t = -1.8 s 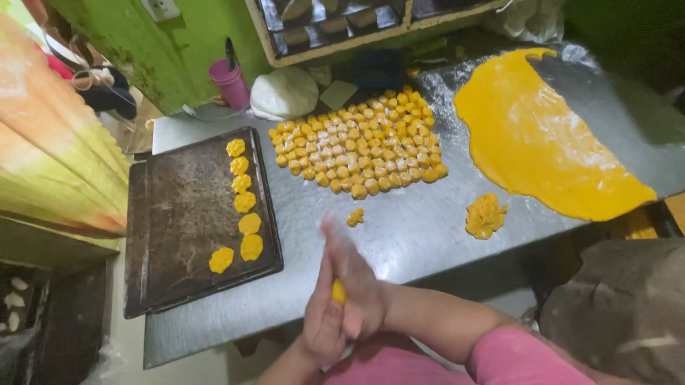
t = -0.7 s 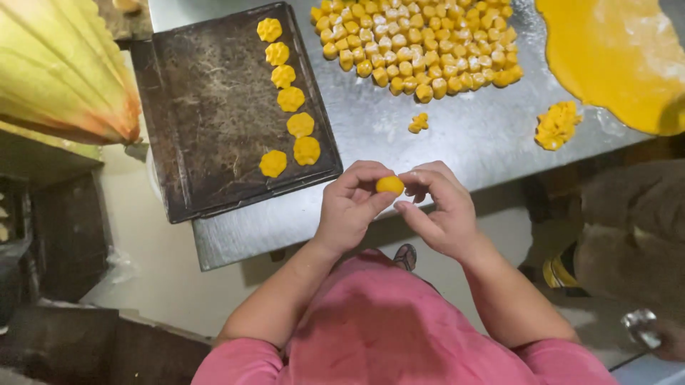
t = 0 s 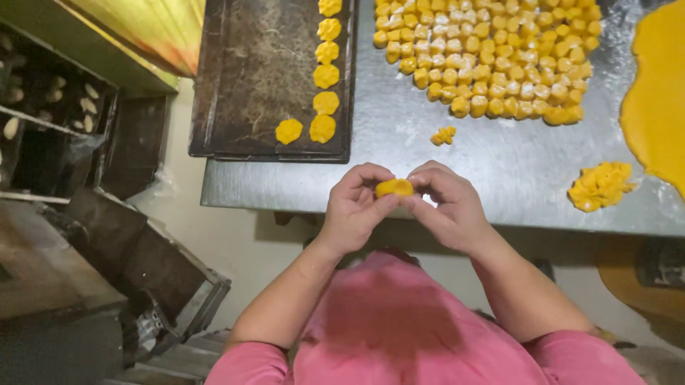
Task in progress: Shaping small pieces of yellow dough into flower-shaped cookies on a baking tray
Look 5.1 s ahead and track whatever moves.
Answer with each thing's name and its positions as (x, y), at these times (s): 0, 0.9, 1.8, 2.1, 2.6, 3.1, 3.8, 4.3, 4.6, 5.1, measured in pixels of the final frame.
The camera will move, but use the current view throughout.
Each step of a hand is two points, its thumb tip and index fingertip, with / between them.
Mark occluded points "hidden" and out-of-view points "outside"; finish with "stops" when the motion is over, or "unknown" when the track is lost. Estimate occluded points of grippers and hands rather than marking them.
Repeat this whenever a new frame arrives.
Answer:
yellow dough piece: (394, 189) (334, 165) (361, 167) (328, 143) (294, 103) (287, 106) stops
yellow dough piece: hidden hidden hidden hidden hidden hidden (419, 117) (383, 149) (389, 162) (400, 182)
left hand: (395, 198)/(390, 175) (334, 181)/(343, 155) (364, 176)/(357, 158) (328, 150)/(320, 133) (300, 104)/(295, 84) (411, 93)/(420, 69) (404, 90)/(419, 72) (381, 160)/(403, 115) (344, 148)/(392, 117) (397, 190)/(416, 168)
right hand: (405, 199)/(406, 187) (348, 173)/(348, 175) (384, 179)/(379, 166) (346, 164)/(347, 150) (367, 147)/(398, 121) (434, 137)/(436, 140) (441, 121)/(431, 80) (385, 163)/(407, 92) (330, 214)/(344, 147) (415, 197)/(448, 129)

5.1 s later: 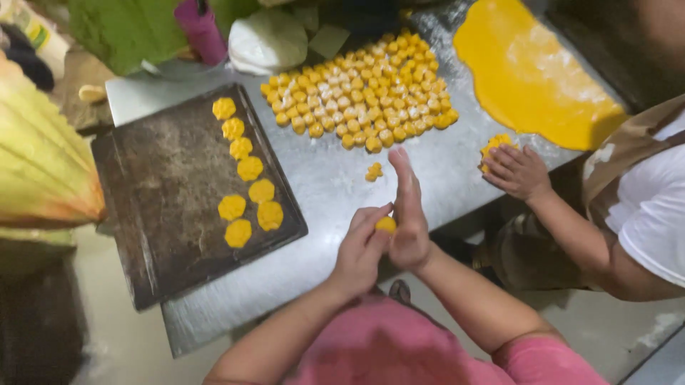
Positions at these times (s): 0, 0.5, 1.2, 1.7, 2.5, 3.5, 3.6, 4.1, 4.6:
yellow dough piece: (385, 226) (393, 229) (362, 246) (336, 258) (358, 221) (218, 183) stops
yellow dough piece: hidden hidden hidden hidden hidden hidden hidden (347, 158) (383, 200)
left hand: (381, 232)/(385, 206) (404, 235)/(394, 211) (369, 253)/(353, 234) (342, 272)/(336, 245) (369, 229)/(353, 209) (254, 159)/(245, 149) (297, 148)/(295, 132) (346, 162)/(343, 161) (365, 199)/(355, 171)
right hand: (408, 231)/(400, 166) (408, 227)/(405, 224) (377, 257)/(374, 245) (352, 263)/(349, 256) (377, 219)/(372, 218) (355, 210)/(348, 198) (366, 210)/(360, 198) (394, 176)/(383, 170) (397, 205)/(364, 164)

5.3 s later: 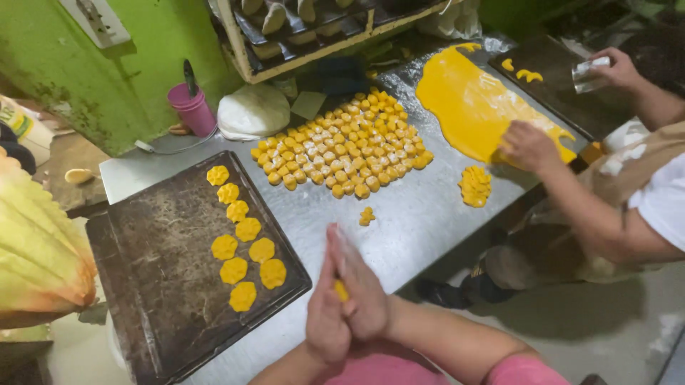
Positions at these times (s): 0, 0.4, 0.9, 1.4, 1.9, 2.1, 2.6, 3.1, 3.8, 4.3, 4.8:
yellow dough piece: (340, 291) (360, 283) (396, 272) (419, 258) (435, 256) (439, 262) (408, 264) (361, 271) (230, 237) (209, 226) (209, 226)
left hand: (334, 288)/(325, 241) (361, 288)/(367, 263) (397, 278)/(392, 262) (423, 266)/(416, 252) (438, 262)/(431, 256) (441, 268)/(434, 255) (415, 271)/(403, 260) (371, 274)/(354, 262) (245, 243)/(232, 233) (264, 192)/(260, 176) (318, 201)/(300, 191)
right hand: (353, 310)/(340, 243) (375, 291)/(360, 230) (409, 283)/(400, 268) (437, 260)/(427, 251) (450, 259)/(441, 251) (451, 259)/(447, 255) (428, 263)/(418, 260) (383, 273)/(377, 268) (275, 256)/(270, 234) (378, 243)/(372, 228) (378, 220)/(369, 208)

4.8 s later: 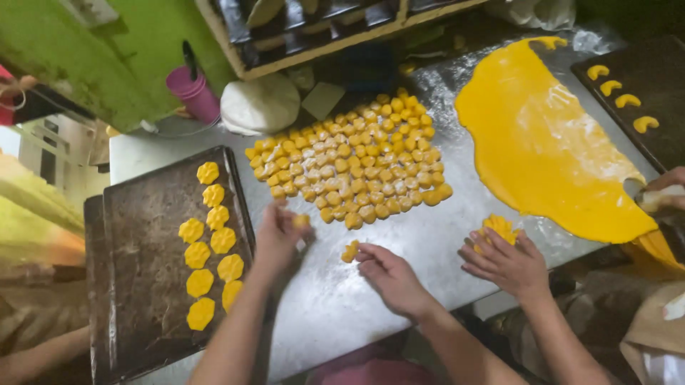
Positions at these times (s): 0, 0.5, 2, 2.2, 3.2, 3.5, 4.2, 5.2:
yellow dough piece: (301, 221) (342, 276) (324, 330) (329, 317) (294, 311) (248, 281) (187, 207) (187, 207)
left hand: (306, 226)/(290, 210) (348, 288)/(338, 266) (323, 355)/(314, 324) (334, 343)/(325, 313) (296, 333)/(283, 311) (242, 296)/(235, 279) (278, 197)/(280, 182) (329, 292)/(333, 280)
right hand: (364, 266)/(359, 247) (352, 282)/(350, 268) (329, 354)/(331, 345) (350, 349)/(343, 327) (300, 337)/(301, 325) (250, 302)/(253, 283) (369, 294)/(372, 274) (332, 308)/(328, 285)

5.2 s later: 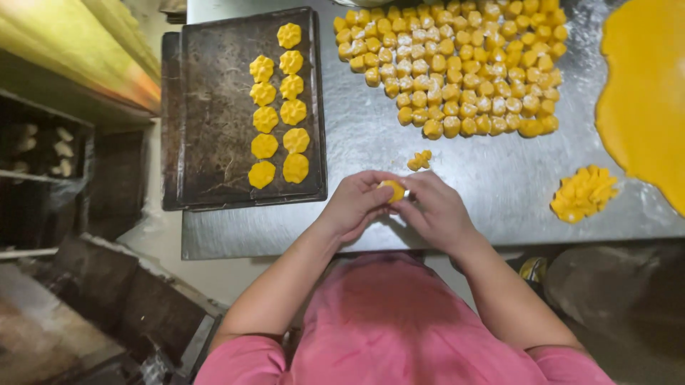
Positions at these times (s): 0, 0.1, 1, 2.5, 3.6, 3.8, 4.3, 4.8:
yellow dough piece: (392, 191) (385, 202) (363, 194) (363, 271) (375, 266) (382, 240) (392, 259) (331, 255)
left hand: (391, 188)/(396, 179) (387, 201)/(392, 192) (379, 198)/(382, 182) (336, 283)/(365, 220) (375, 258)/(384, 223) (383, 248)/(378, 217) (391, 263)/(389, 238) (338, 260)/(337, 235)
right hand: (394, 202)/(396, 178) (383, 212)/(386, 194) (368, 205)/(376, 199) (376, 274)/(384, 182) (406, 270)/(433, 198) (400, 251)/(407, 224) (402, 258)/(400, 244) (360, 259)/(357, 241)

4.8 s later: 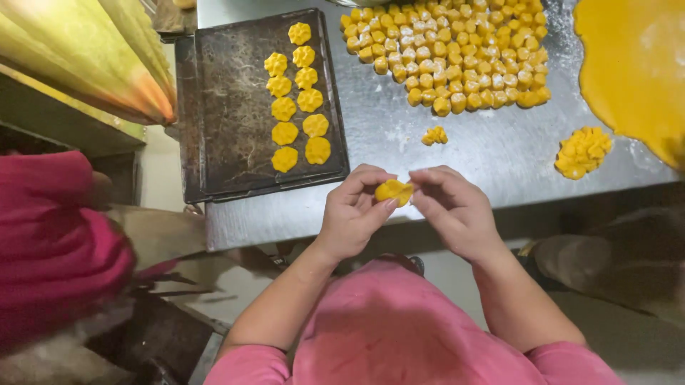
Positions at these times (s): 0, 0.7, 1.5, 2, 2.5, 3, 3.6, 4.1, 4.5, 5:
yellow dough piece: (394, 192) (359, 192) (402, 174) (353, 132) (273, 36) stops
yellow dough piece: hidden hidden hidden hidden hidden hidden (450, 154) (439, 155) (412, 169) (425, 176)
left hand: (396, 203)/(392, 179) (364, 208)/(367, 182) (408, 186)/(398, 162) (351, 145)/(339, 132) (277, 40)/(272, 23) (343, 35)/(344, 37) (450, 150)/(441, 126) (441, 164)/(439, 149) (417, 179)/(422, 160) (426, 184)/(434, 168)
right hand: (418, 197)/(411, 183) (378, 199)/(375, 193) (414, 180)/(409, 172) (379, 151)/(375, 133) (400, 161)/(400, 149) (421, 162)/(422, 150) (448, 153)/(444, 132) (437, 182)/(438, 139) (421, 176)/(419, 172) (432, 183)/(433, 180)

